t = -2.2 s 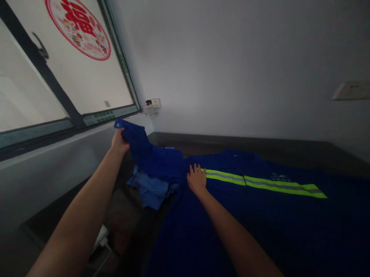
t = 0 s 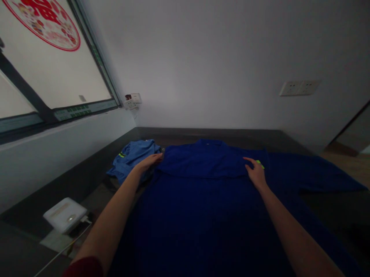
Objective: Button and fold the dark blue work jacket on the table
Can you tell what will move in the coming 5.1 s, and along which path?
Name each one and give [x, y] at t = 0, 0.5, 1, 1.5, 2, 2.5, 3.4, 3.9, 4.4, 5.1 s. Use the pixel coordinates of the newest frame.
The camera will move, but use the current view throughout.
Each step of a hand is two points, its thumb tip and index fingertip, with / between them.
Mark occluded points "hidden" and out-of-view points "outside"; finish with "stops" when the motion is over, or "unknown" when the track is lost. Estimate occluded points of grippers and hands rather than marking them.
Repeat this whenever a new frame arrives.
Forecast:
dark blue work jacket: [209, 199] [207, 190] [210, 196] [211, 198] [211, 197] [208, 196] [207, 188] [205, 190] [204, 189] [207, 195]
left hand: [163, 155]/[164, 158] [173, 143]/[171, 143] [166, 151]/[167, 147] [154, 166]/[158, 162] [161, 175]/[163, 163] [154, 174]/[157, 169] [154, 175]/[157, 173] [152, 175]/[157, 172] [153, 177]/[157, 175] [165, 183]/[166, 172]
right hand: [246, 165]/[243, 158] [246, 164]/[242, 160] [249, 165]/[248, 161] [249, 165]/[245, 162] [248, 156]/[245, 152] [172, 145]/[172, 143] [167, 146]/[169, 145] [168, 147]/[167, 144] [167, 145]/[166, 145] [163, 154]/[167, 149]

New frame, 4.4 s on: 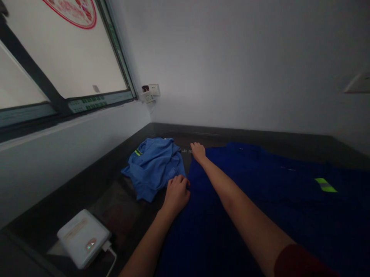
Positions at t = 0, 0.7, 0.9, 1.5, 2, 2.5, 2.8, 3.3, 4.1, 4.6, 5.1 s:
dark blue work jacket: [240, 204] [243, 212] [243, 212] [243, 212] [243, 212] [243, 212] [243, 212] [243, 212] [243, 212] [241, 204] [234, 199]
left hand: [185, 189]/[190, 186] [200, 198]/[199, 183] [200, 201]/[200, 185] [195, 187]/[193, 176] [187, 172]/[189, 163] [206, 159]/[201, 153] [204, 160]/[201, 152] [204, 159]/[200, 150] [346, 197]/[344, 186] [343, 199]/[331, 185] [344, 200]/[334, 185]
right hand: [194, 147]/[191, 147] [190, 157]/[193, 151] [189, 156]/[193, 150] [205, 154]/[202, 148] [322, 210]/[307, 189] [290, 178]/[290, 169] [288, 181]/[289, 172] [290, 182]/[290, 173] outside outside unknown

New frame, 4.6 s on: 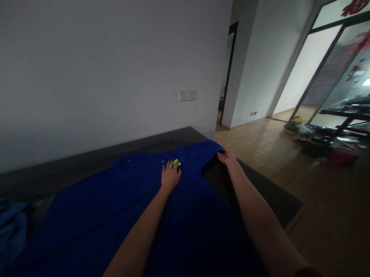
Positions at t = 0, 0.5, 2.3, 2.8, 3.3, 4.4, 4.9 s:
dark blue work jacket: [145, 212] [146, 208] [148, 222] [147, 220] [152, 215] [157, 211] [149, 226]
left hand: [180, 168]/[178, 161] [181, 168]/[179, 161] [114, 146]/[110, 142] unknown

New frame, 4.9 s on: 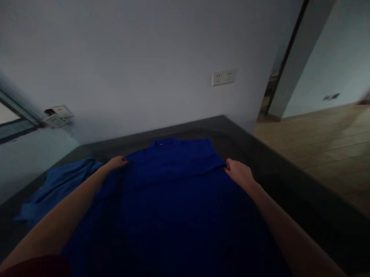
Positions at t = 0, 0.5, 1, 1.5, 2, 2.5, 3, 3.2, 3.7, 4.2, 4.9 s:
dark blue work jacket: [172, 202] [172, 205] [173, 204] [171, 200] [173, 197] [179, 188] [179, 188] [177, 190] [175, 188] [176, 184] [178, 186]
right hand: [225, 168]/[228, 168] [225, 166]/[231, 168] [226, 168]/[230, 167] [227, 168]/[223, 168] [228, 165]/[225, 167] [215, 173]/[213, 163] [220, 172]/[217, 164] [229, 158]/[224, 154] [218, 169]/[214, 165] [224, 165]/[217, 165] [224, 166]/[219, 166]

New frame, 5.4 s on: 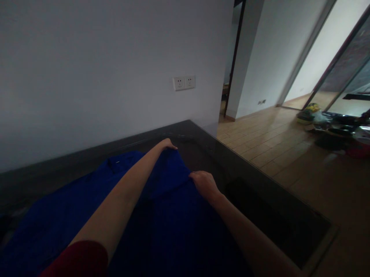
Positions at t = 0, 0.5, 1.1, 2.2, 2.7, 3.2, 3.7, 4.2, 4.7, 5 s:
dark blue work jacket: [142, 219] [142, 217] [144, 217] [140, 228] stops
left hand: [177, 148]/[173, 147] [176, 148]/[174, 149] [177, 146]/[175, 148] [184, 158]/[182, 150] [145, 175]/[149, 164] [55, 214]/[59, 204] [80, 218]/[82, 202] unknown
right hand: [193, 178]/[189, 179] [193, 178]/[188, 179] [193, 178]/[189, 179] [176, 203]/[178, 178] [179, 201]/[179, 178] [162, 158]/[165, 150] [168, 168]/[169, 159] [189, 145]/[189, 138] [166, 180]/[168, 168] [183, 170]/[181, 164]

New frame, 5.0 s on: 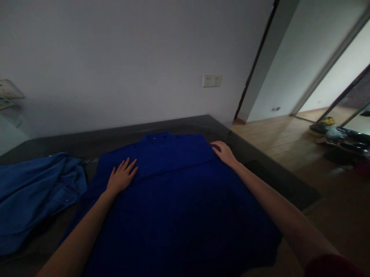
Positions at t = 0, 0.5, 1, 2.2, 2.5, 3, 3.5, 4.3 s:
right hand: [213, 147]/[210, 144] [221, 159]/[220, 156] [222, 157]/[219, 151] [222, 159]/[216, 157] [223, 162]/[217, 157] [224, 152]/[220, 146] [216, 154]/[217, 154] [215, 143]/[212, 142]

